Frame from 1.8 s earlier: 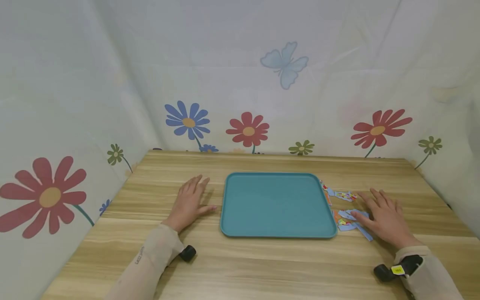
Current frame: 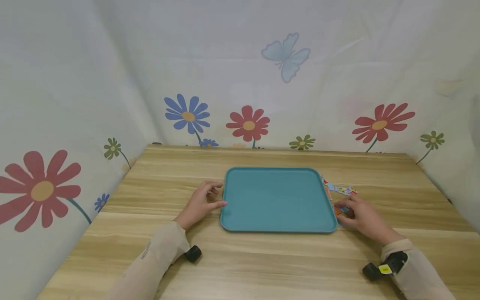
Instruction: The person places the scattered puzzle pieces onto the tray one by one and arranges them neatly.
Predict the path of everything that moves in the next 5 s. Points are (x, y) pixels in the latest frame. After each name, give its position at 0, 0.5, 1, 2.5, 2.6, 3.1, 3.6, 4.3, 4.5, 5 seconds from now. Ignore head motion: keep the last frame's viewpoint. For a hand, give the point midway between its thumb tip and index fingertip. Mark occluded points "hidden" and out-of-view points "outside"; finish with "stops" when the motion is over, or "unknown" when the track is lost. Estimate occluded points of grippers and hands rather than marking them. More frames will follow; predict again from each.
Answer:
small orange puzzle piece: (337, 210) (339, 210) (338, 210) (330, 183) (326, 181) (297, 178) (273, 182) (256, 184) (252, 184) (247, 187)
right hand: (328, 210) (329, 210) (329, 210) (321, 185) (317, 183) (290, 180) (266, 183) (248, 185) (244, 186) (240, 188)

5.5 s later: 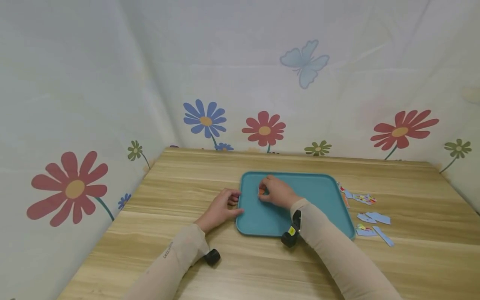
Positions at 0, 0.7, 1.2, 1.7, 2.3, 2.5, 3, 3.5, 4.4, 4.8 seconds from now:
right hand: (254, 192) (262, 180) (271, 175) (288, 173) (309, 177) (317, 182) (332, 188) (344, 200) (348, 223) (349, 225)

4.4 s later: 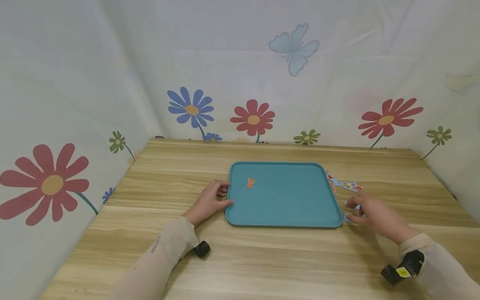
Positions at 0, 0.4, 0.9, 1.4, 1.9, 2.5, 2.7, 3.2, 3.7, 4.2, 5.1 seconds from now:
blue puzzle piece with yellow and red print: (349, 217) (350, 215) (350, 215) (351, 215) (354, 208) (350, 197) (345, 193) (330, 181) (312, 180) (296, 180) (277, 182)
right hand: (338, 212) (339, 214) (339, 215) (341, 214) (342, 209) (337, 196) (332, 192) (318, 184) (300, 181) (285, 181) (267, 183)

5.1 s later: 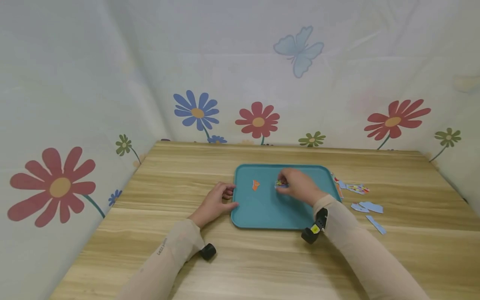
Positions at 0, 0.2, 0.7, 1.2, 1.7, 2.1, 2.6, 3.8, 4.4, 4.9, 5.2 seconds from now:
blue puzzle piece with yellow and red print: (282, 184) (278, 184) (271, 185) stops
right hand: (272, 185) (269, 185) (262, 186) (260, 187) (259, 188) (261, 185) (270, 179) (313, 175) (331, 181) (340, 191) (344, 197)

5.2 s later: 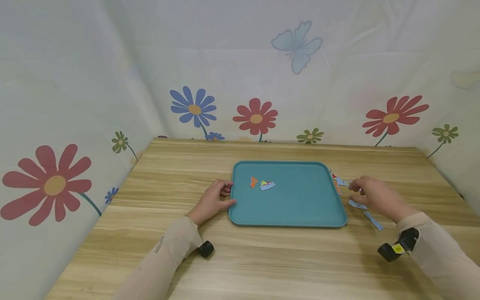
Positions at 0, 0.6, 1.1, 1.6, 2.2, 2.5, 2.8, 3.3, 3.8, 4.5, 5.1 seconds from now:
light blue tapered puzzle piece: (357, 205) (356, 203) (356, 203) (356, 203) (357, 203) (356, 201) (357, 197) (346, 186) (333, 179) (316, 179) (302, 179)
right hand: (342, 194) (344, 203) (345, 204) (345, 204) (346, 203) (346, 201) (345, 197) (335, 187) (322, 181) (306, 180) (294, 180)

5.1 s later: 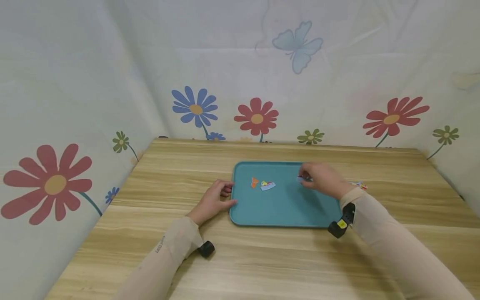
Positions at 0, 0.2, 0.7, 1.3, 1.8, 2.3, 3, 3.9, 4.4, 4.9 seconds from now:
light blue tapered puzzle piece: (303, 179) (300, 180) (291, 182) (286, 185) stops
right hand: (295, 180) (291, 180) (284, 183) (280, 185) (278, 186) (279, 185) (293, 182) (317, 182) (327, 188) (339, 195)

